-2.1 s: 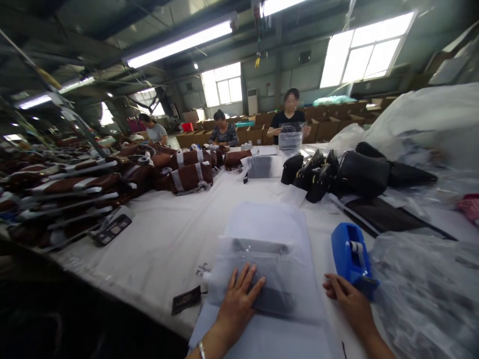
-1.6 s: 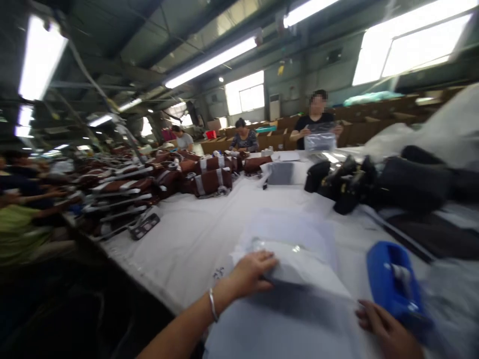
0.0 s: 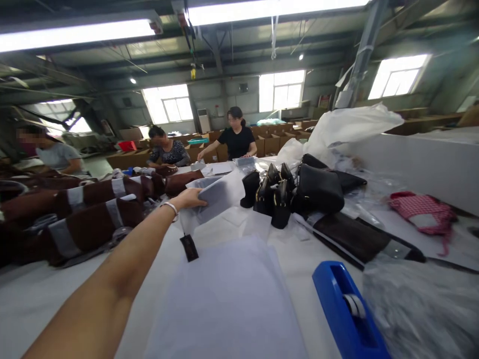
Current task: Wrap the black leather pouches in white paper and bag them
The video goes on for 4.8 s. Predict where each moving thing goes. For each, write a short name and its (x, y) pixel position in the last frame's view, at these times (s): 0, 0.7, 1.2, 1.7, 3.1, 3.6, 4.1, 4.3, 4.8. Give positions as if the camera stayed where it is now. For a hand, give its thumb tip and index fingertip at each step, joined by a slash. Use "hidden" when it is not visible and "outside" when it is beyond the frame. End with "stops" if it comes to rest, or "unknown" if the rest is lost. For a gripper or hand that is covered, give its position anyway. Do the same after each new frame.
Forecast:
black leather pouch: (263, 193) (263, 193) (258, 196) (238, 181) outside outside outside outside outside
left hand: (206, 205)/(207, 196) (253, 190)/(248, 187) (246, 187)/(246, 190) (224, 196)/(222, 190) outside unknown

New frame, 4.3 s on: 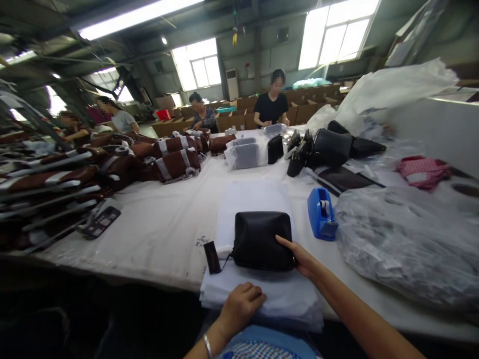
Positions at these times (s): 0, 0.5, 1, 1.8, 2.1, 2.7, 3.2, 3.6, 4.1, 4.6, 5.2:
white wrapping paper sheet: (254, 206) (254, 206) (254, 206) (254, 206) (254, 206) (254, 206) (254, 206) (254, 206) (253, 211) (254, 217) (254, 229)
left hand: (262, 301)/(266, 298) (267, 330)/(272, 325) (254, 253)/(254, 234) (256, 250)/(256, 232) (256, 250)/(256, 232) (258, 251)/(254, 233) (256, 249)/(256, 235) (257, 249)/(255, 235) (255, 248)/(255, 233) (237, 218)/(246, 205) (234, 245)/(243, 239)
right hand: (276, 237)/(271, 239) (269, 238)/(265, 244) (267, 235)/(261, 238) (297, 229)/(290, 229) unknown

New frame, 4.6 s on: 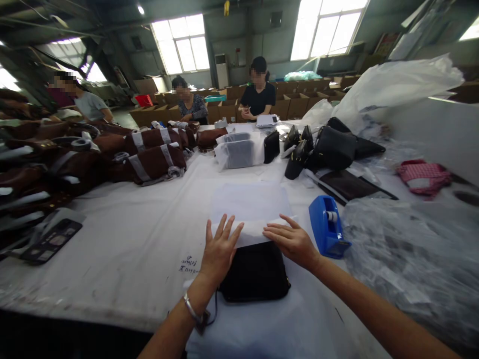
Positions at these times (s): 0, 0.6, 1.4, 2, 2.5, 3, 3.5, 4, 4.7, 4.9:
white wrapping paper sheet: (251, 231) (252, 249) (256, 255) (259, 267) (257, 316) (256, 324) (258, 302) (255, 300) (253, 273) (253, 270)
left hand: (233, 242)/(244, 225) (229, 279)/(241, 270) (254, 286)/(258, 265) (254, 286)/(258, 265) (255, 286)/(257, 265) (260, 293)/(254, 286) (251, 313)/(244, 300) (248, 308)/(242, 303) (242, 283)/(240, 280) (239, 277)/(239, 275)
right hand: (274, 238)/(262, 234) (276, 268)/(257, 258) (286, 355)/(272, 326) outside outside (284, 338)/(283, 342) (271, 330)/(276, 298) (272, 302)/(270, 284) (275, 266)/(269, 261) (278, 267)/(270, 263)

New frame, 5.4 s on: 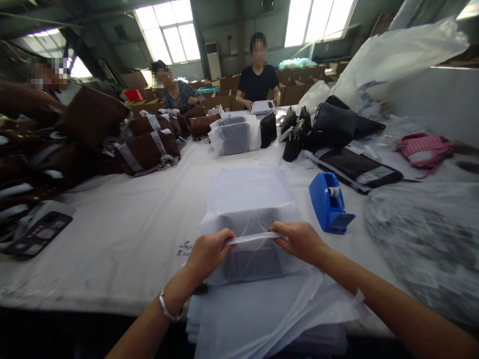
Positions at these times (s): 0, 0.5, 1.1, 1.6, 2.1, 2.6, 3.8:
left hand: (232, 242)/(235, 240) (231, 231)/(232, 230) (250, 246)/(256, 237) (248, 243)/(256, 229) (243, 244)/(258, 231) stops
right hand: (275, 237)/(273, 234) (273, 232)/(274, 229) (270, 229)/(272, 222) (281, 217)/(281, 209) (316, 206)/(314, 198) (338, 202)/(340, 211) (336, 230)/(328, 228)

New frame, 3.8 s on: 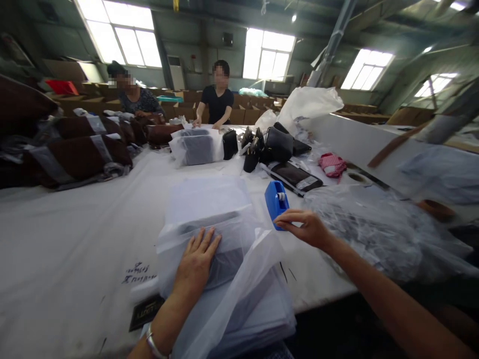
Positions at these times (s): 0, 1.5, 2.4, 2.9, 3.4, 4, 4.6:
left hand: (205, 252)/(220, 236) (204, 253)/(220, 236) (205, 252)/(220, 236) (202, 244)/(204, 223) (194, 240)/(179, 221) (193, 243)/(198, 229) (200, 246)/(204, 231)
right hand: (280, 223)/(275, 223) (286, 203)/(288, 207) (288, 225)/(290, 228) (250, 218)/(249, 219) (198, 236)/(200, 233) (210, 210)/(208, 207) (253, 304)/(250, 309)

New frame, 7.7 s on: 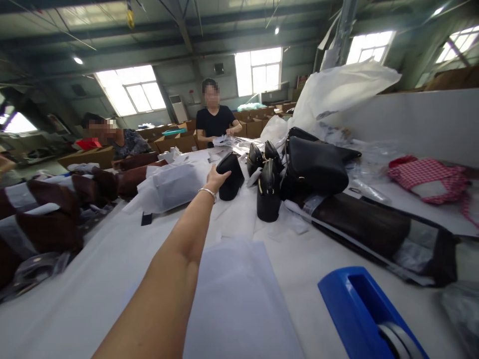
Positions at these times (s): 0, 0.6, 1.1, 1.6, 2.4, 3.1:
black leather pouch: (230, 177) (189, 193) outside hidden hidden hidden
left hand: (229, 172)/(218, 167) (161, 199)/(159, 196) unknown

